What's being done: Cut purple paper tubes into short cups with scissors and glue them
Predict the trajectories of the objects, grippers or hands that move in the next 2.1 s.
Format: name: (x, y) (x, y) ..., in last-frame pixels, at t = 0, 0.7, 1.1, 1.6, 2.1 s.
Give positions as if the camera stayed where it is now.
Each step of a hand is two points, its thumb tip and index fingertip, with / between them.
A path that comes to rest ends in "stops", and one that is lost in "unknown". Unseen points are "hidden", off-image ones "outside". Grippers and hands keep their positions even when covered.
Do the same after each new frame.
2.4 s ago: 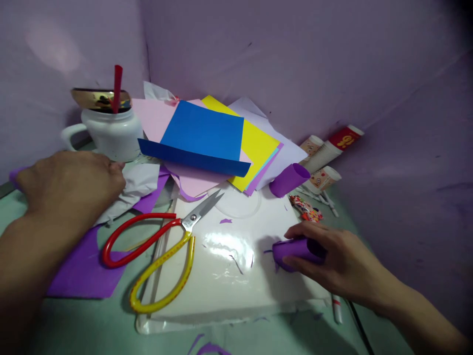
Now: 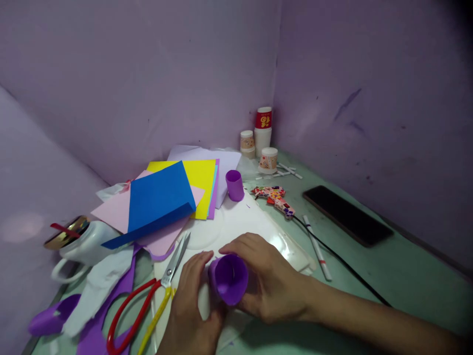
tall purple paper tube: (228, 279) (225, 283) (232, 287) (227, 279) (249, 217)
left hand: (219, 289)/(209, 256) (229, 291)/(222, 264) (227, 300)/(229, 277) (213, 326)/(199, 265) (156, 276)/(157, 288)
right hand: (233, 299)/(220, 261) (225, 304)/(214, 259) (229, 301)/(214, 254) (231, 302)/(218, 258) (243, 225)/(251, 202)

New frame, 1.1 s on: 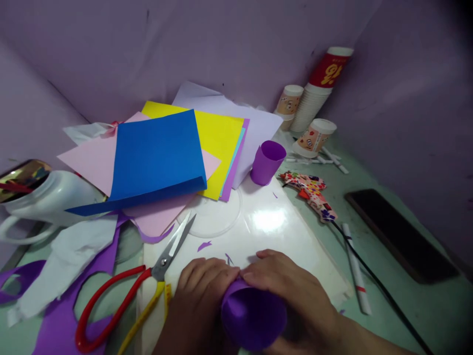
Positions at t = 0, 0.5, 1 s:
tall purple paper tube: (253, 314) (253, 311) (288, 216)
left hand: (234, 309)/(242, 285) outside/(209, 276) (139, 305)/(141, 311)
right hand: (249, 338)/(245, 283) (251, 338)/(245, 281) (283, 230)/(292, 194)

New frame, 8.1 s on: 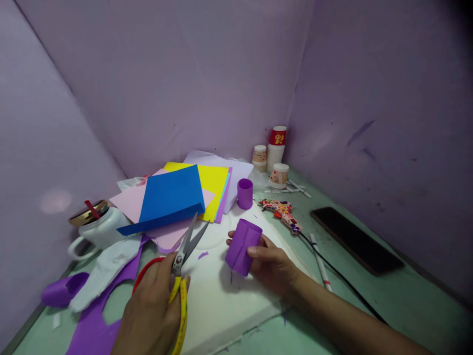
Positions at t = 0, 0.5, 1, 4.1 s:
tall purple paper tube: (243, 248) (243, 257) (237, 273) (247, 253)
scissors with red and yellow handles: (177, 268) (199, 291) (200, 293) hidden
left hand: (179, 278)/(179, 256) (202, 304)/(201, 276) (201, 304)/(205, 278) unknown
right hand: (248, 252)/(237, 230) (232, 270)/(234, 243) (232, 283)/(229, 254) (235, 289)/(232, 246)

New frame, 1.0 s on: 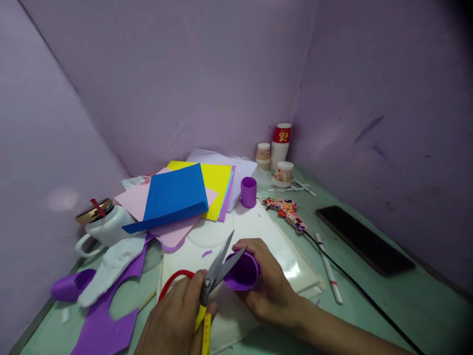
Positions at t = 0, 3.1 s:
tall purple paper tube: (241, 271) (251, 251)

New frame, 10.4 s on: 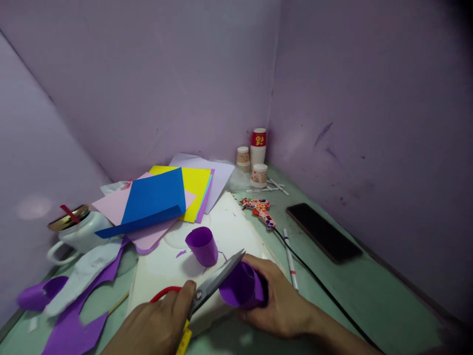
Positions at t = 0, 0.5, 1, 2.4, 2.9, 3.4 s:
tall purple paper tube: (242, 286) (248, 259) (238, 234) (230, 238) (232, 237) (257, 233)
right hand: (244, 316)/(233, 291) (238, 278)/(238, 241) (226, 255)/(234, 221) (224, 261)/(226, 224) (223, 247)/(226, 221) (268, 230)/(250, 207)

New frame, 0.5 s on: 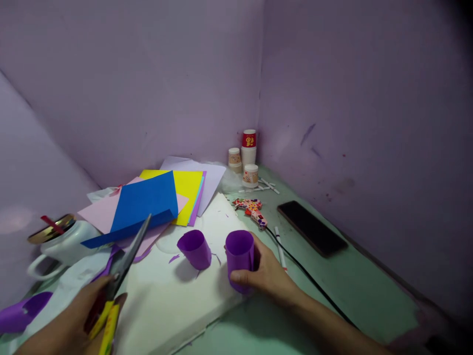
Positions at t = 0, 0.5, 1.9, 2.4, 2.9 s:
tall purple paper tube: (240, 259) (230, 235) (222, 239) (225, 238) (249, 233)
right hand: (230, 279)/(231, 242) (219, 257)/(226, 223) (217, 264)/(219, 226) (216, 250)/(218, 223) (258, 230)/(241, 208)

